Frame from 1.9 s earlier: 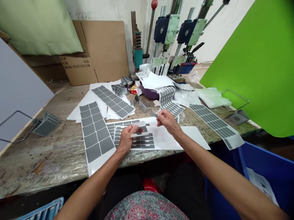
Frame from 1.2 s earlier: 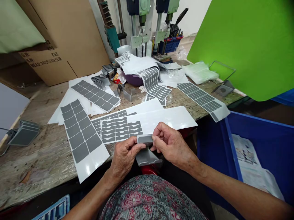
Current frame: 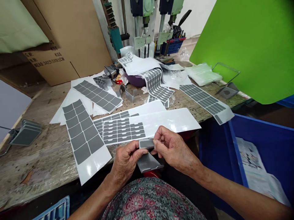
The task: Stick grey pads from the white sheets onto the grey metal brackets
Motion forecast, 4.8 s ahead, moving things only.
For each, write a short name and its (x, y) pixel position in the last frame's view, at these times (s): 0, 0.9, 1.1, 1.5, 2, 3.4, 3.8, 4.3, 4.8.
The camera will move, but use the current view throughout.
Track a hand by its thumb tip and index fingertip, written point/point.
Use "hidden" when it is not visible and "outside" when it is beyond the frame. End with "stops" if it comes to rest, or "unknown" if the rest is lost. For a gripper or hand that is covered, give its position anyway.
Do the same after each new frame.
grey metal bracket: (148, 158) (143, 157) (143, 158) (140, 156) (143, 166) (108, 176) (73, 123) (83, 119) (84, 119)
small narrow grey pad: (147, 144) (141, 144) (142, 144) (138, 144) (138, 152) hidden hidden hidden hidden
left hand: (146, 148)/(144, 153) (140, 147)/(132, 157) (139, 148)/(133, 157) (139, 146)/(139, 147) (148, 150)/(141, 156) (105, 169)/(118, 173) (68, 120)/(73, 117) (80, 118)/(83, 116) (82, 117)/(84, 115)
right hand: (155, 142)/(157, 143) (151, 140)/(151, 142) (149, 141)/(152, 143) (150, 150)/(149, 149) (148, 156)/(149, 161) (105, 166)/(109, 168) (101, 136)/(98, 136) stops

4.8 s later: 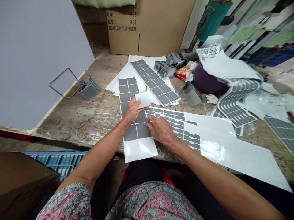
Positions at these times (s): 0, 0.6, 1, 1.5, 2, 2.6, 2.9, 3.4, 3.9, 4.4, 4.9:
grey metal bracket: (143, 100) (143, 100) (143, 99) (143, 99) (143, 99) (144, 99) (144, 99) (145, 98) (157, 93) (220, 182) (212, 172)
square grey pad: (143, 131) (143, 131) (143, 131) (143, 131) (143, 131) (143, 131) (143, 131) (145, 128) (200, 189) (237, 179) outside
left hand: (144, 97)/(144, 96) (144, 98)/(144, 96) (143, 98)/(143, 95) (143, 97)/(144, 95) (143, 97)/(144, 95) (144, 97)/(145, 95) (144, 97)/(145, 95) (144, 97)/(145, 95) (158, 95)/(157, 90) (232, 210)/(230, 179) (224, 196)/(217, 167)
right hand: (149, 124)/(147, 123) (149, 125)/(148, 124) (148, 122)/(147, 125) (148, 122)/(148, 125) (148, 122)/(146, 124) (148, 122)/(147, 124) (149, 122)/(148, 124) (151, 122)/(149, 125) (219, 172)/(225, 184) (252, 170)/(256, 177) (293, 217)/outside

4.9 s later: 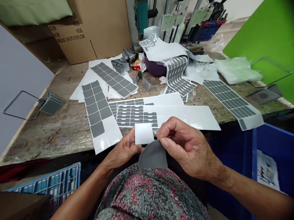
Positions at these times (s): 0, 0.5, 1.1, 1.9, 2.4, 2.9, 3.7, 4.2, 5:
square grey pad: (153, 156) (147, 136) (146, 136) (144, 136) (144, 136) stops
left hand: (149, 146)/(150, 130) (145, 147)/(148, 129) (144, 149)/(149, 132) (143, 148)/(147, 132) (143, 148)/(147, 132) (141, 148)/(146, 133) (144, 143)/(145, 132) (143, 137)/(146, 129) (138, 131)/(144, 129)
right hand: (161, 138)/(163, 142) (152, 124)/(156, 125) (150, 125)/(154, 126) (148, 125)/(153, 127) (148, 125)/(153, 127) (148, 126)/(152, 128) (148, 127)/(151, 129) (149, 127)/(152, 130) (149, 128)/(149, 131)

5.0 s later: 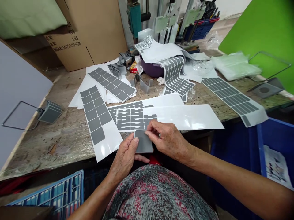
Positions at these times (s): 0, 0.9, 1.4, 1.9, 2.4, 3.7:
grey metal bracket: (143, 142) (140, 147) (140, 145) (139, 142) (123, 149) (54, 136)
square grey pad: (143, 142) (140, 148) (140, 145) (139, 142) (123, 149) (54, 136)
left hand: (139, 137)/(145, 134) (136, 133)/(141, 141) (145, 151)/(144, 138) (133, 140)/(141, 133) (121, 146)/(127, 145) (49, 137)/(44, 137)
right hand: (149, 132)/(150, 135) (143, 130)/(135, 132) (144, 141)/(134, 133) (140, 149)/(138, 129) (133, 131)/(125, 137) (120, 148)/(119, 156)

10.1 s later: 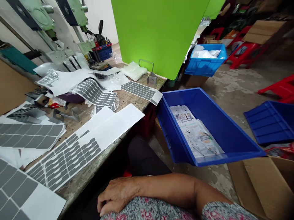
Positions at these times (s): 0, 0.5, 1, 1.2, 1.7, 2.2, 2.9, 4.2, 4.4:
notched grey strip pad: (89, 142) (89, 142) (89, 142) (89, 142) (89, 142) (89, 142) (89, 142) (74, 146) (80, 146)
right hand: (102, 217)/(103, 214) (102, 216)/(100, 213) (84, 214)/outside (87, 163)/(87, 167) (94, 141)/(92, 140) (93, 140)/(92, 142) (94, 140)/(91, 141) (84, 138)/(83, 143) (85, 142)/(87, 145)

